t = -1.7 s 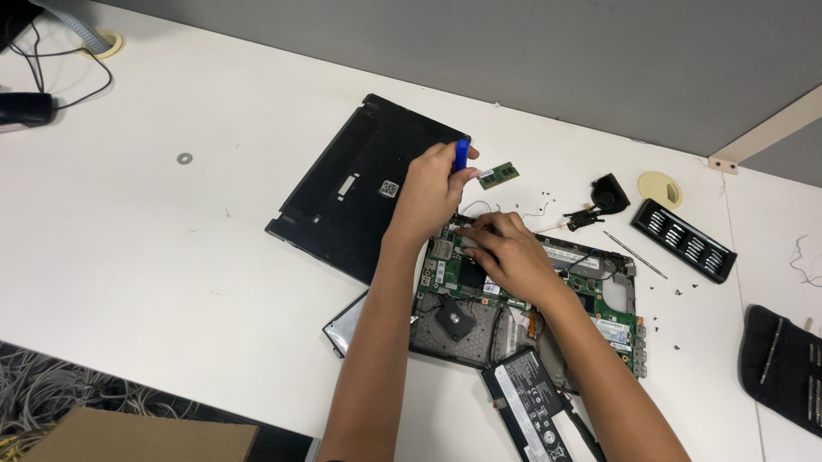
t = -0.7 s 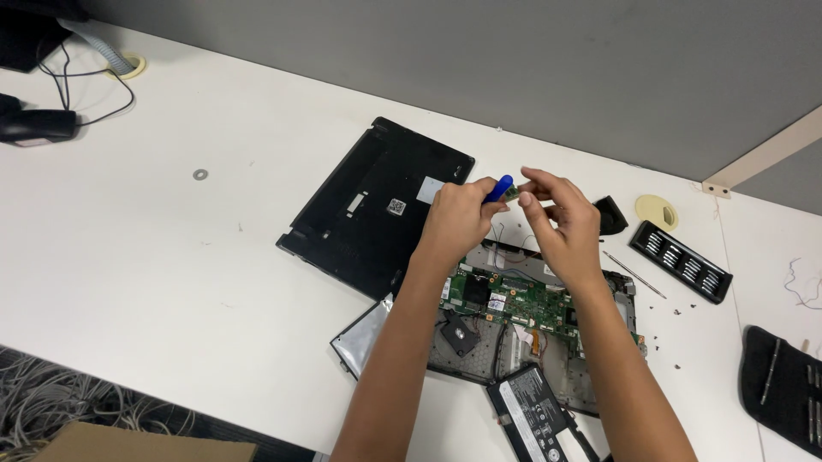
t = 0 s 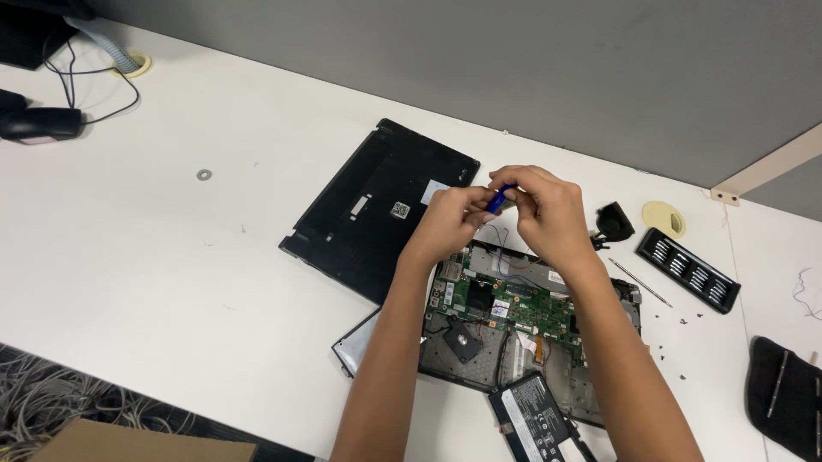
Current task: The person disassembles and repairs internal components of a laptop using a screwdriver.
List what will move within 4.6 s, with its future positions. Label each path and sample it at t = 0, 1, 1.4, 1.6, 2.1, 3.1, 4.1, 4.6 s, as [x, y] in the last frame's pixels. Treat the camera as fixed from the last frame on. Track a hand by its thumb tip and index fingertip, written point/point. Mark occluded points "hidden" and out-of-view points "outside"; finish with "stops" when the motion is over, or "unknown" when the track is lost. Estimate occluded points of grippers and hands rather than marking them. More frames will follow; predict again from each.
blue-handled screwdriver: [492, 208] [494, 208] [495, 209] [498, 207] [496, 208] [491, 194] [478, 183] [480, 185]
left hand: [493, 217]/[497, 203] [497, 227]/[492, 206] [494, 222]/[501, 209] [495, 227]/[493, 209] [492, 230]/[492, 218] [490, 223]/[488, 205] [485, 211]/[482, 194] [484, 214]/[481, 200]
right hand: [515, 188]/[494, 180] [495, 181]/[498, 174] [505, 195]/[495, 180] [500, 188]/[518, 183] [489, 191]/[503, 173] [508, 213]/[510, 198] [500, 234]/[503, 229] [525, 222]/[522, 215]

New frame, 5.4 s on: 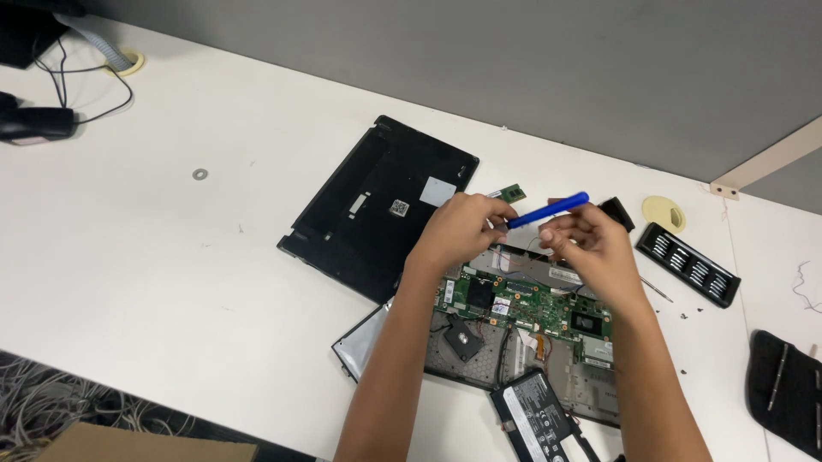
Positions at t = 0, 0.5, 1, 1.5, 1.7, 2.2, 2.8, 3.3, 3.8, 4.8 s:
blue-handled screwdriver: [529, 218] [555, 225] [560, 227] [589, 227] [591, 228] [588, 229] [564, 238] [519, 251] [493, 265] [492, 262]
left hand: [504, 235]/[514, 215] [500, 252]/[504, 237] [489, 255]/[492, 250] [499, 264]/[502, 265] [511, 280]/[503, 268] [525, 286]/[503, 272] [511, 241]/[502, 239] [411, 264]/[439, 256] [408, 270]/[429, 275] [417, 284]/[423, 281]
right hand: [546, 232]/[549, 211] [540, 231]/[538, 224] [551, 225]/[548, 229] [574, 220]/[576, 226] [576, 223]/[578, 227] [572, 224]/[574, 232] [549, 239]/[552, 244] [501, 257]/[506, 264] [476, 274]/[479, 271] [474, 271]/[478, 271]

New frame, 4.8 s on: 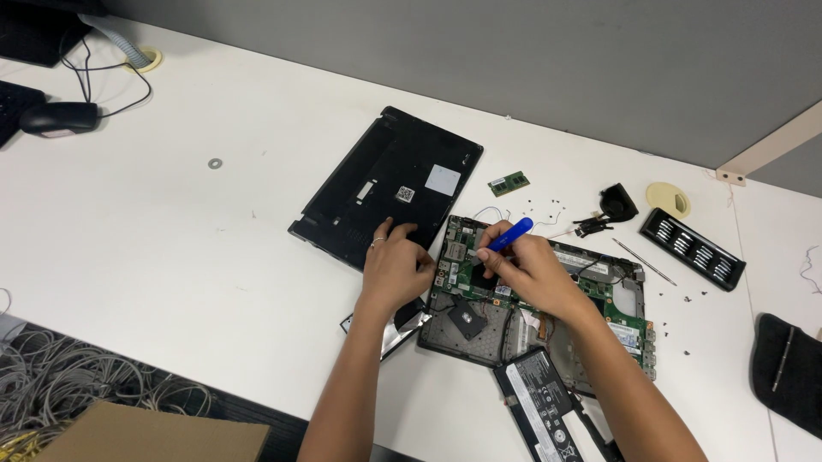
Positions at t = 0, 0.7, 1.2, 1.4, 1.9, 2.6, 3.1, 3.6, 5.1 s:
blue-handled screwdriver: [496, 245] [474, 260] [466, 260] [466, 260] [462, 262] [452, 264] [454, 260] [457, 253] [458, 249]
left hand: [424, 269]/[430, 266] [421, 301]/[428, 285] [425, 236]/[434, 232] [428, 233]/[439, 229] [439, 228]/[451, 223] [460, 268]/[485, 251] [465, 254]/[479, 238] [478, 249]/[478, 222] [465, 242]/[486, 214]
right hand: [478, 253]/[482, 254] [456, 273]/[460, 269] [447, 276]/[457, 262] [447, 275]/[456, 264] [445, 277]/[452, 265] [446, 280]/[441, 272] [447, 278]/[457, 268] [471, 277]/[454, 265] [461, 266]/[452, 257]

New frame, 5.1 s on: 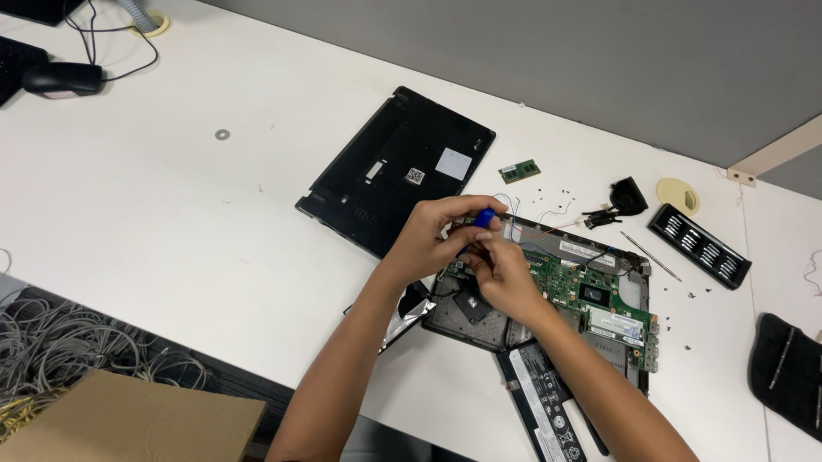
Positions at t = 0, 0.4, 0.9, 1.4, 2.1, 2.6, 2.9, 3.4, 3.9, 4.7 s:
blue-handled screwdriver: [470, 240] [472, 242] [467, 245] [462, 242] [461, 237] [464, 234] [468, 232] [472, 228] [508, 210] [532, 200]
left hand: [479, 233]/[502, 205] [499, 241]/[493, 211] [472, 240]/[498, 215] [480, 241]/[482, 218] [483, 235]/[484, 204] [478, 234]/[483, 193] [476, 226]/[488, 192] [474, 221]/[484, 189] [458, 210]/[459, 202] [473, 236]/[469, 231]
right hand: [471, 257]/[463, 248] [468, 259]/[465, 245] [466, 257]/[455, 242] [452, 260]/[458, 248] [459, 262]/[455, 244] [456, 265]/[456, 238] [462, 258]/[460, 236] [469, 259]/[460, 228] [495, 224]/[502, 200] [520, 208]/[530, 190]

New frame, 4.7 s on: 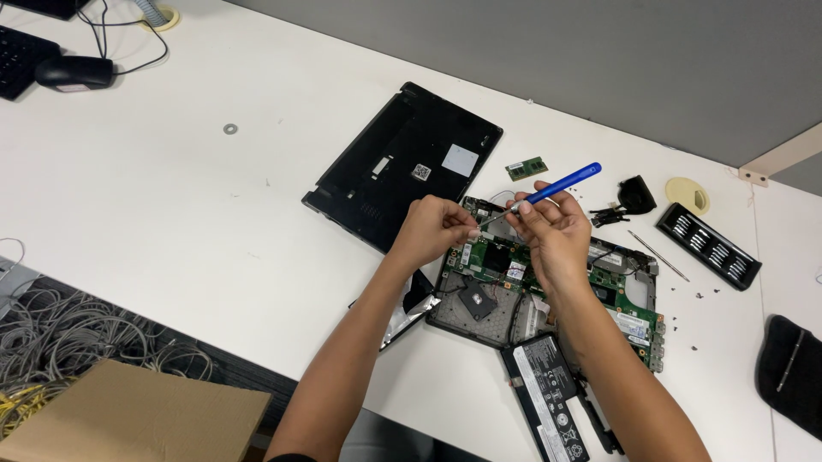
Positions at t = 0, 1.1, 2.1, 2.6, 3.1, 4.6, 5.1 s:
blue-handled screwdriver: [537, 196] [597, 177] stops
left hand: [477, 232]/[473, 227] [481, 187]/[485, 186] [478, 187]/[488, 175] [481, 152]/[496, 142] [462, 177]/[473, 176] [459, 207]/[458, 209] [451, 208]/[455, 204]
right hand: [525, 204]/[535, 186] [579, 184]/[593, 167] [583, 183]/[598, 168] [585, 182]/[600, 166] [581, 180]/[593, 164] [586, 181]/[599, 165] [588, 180]/[600, 164]

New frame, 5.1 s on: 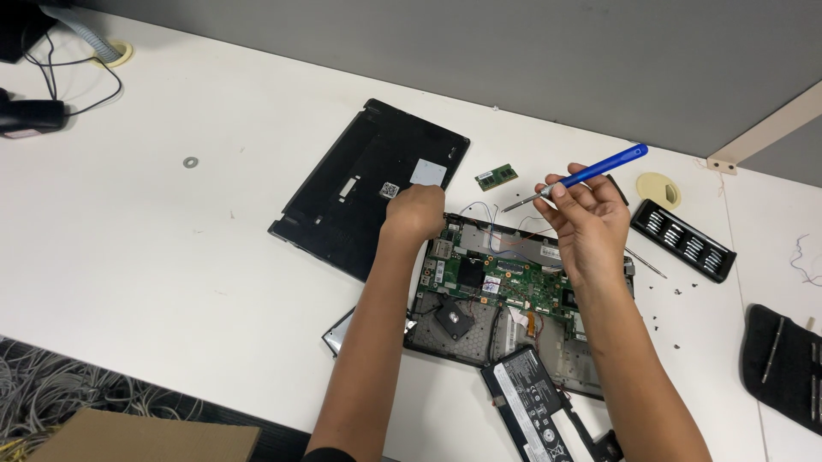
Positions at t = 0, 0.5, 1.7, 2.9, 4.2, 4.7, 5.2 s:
blue-handled screwdriver: [573, 180] [575, 179] [664, 218] [524, 254] [516, 260] stops
left hand: [427, 221]/[430, 216] [425, 222]/[429, 217] [487, 239]/[496, 239] [524, 255]/[534, 236] [521, 264]/[535, 242] [528, 267]/[522, 246] [533, 267]/[521, 244]
right hand: [559, 187]/[571, 169] [560, 185]/[571, 168] [635, 205]/[602, 228] [506, 275]/[504, 271] [503, 283]/[499, 280] [503, 282]/[498, 256] [511, 276]/[506, 251]

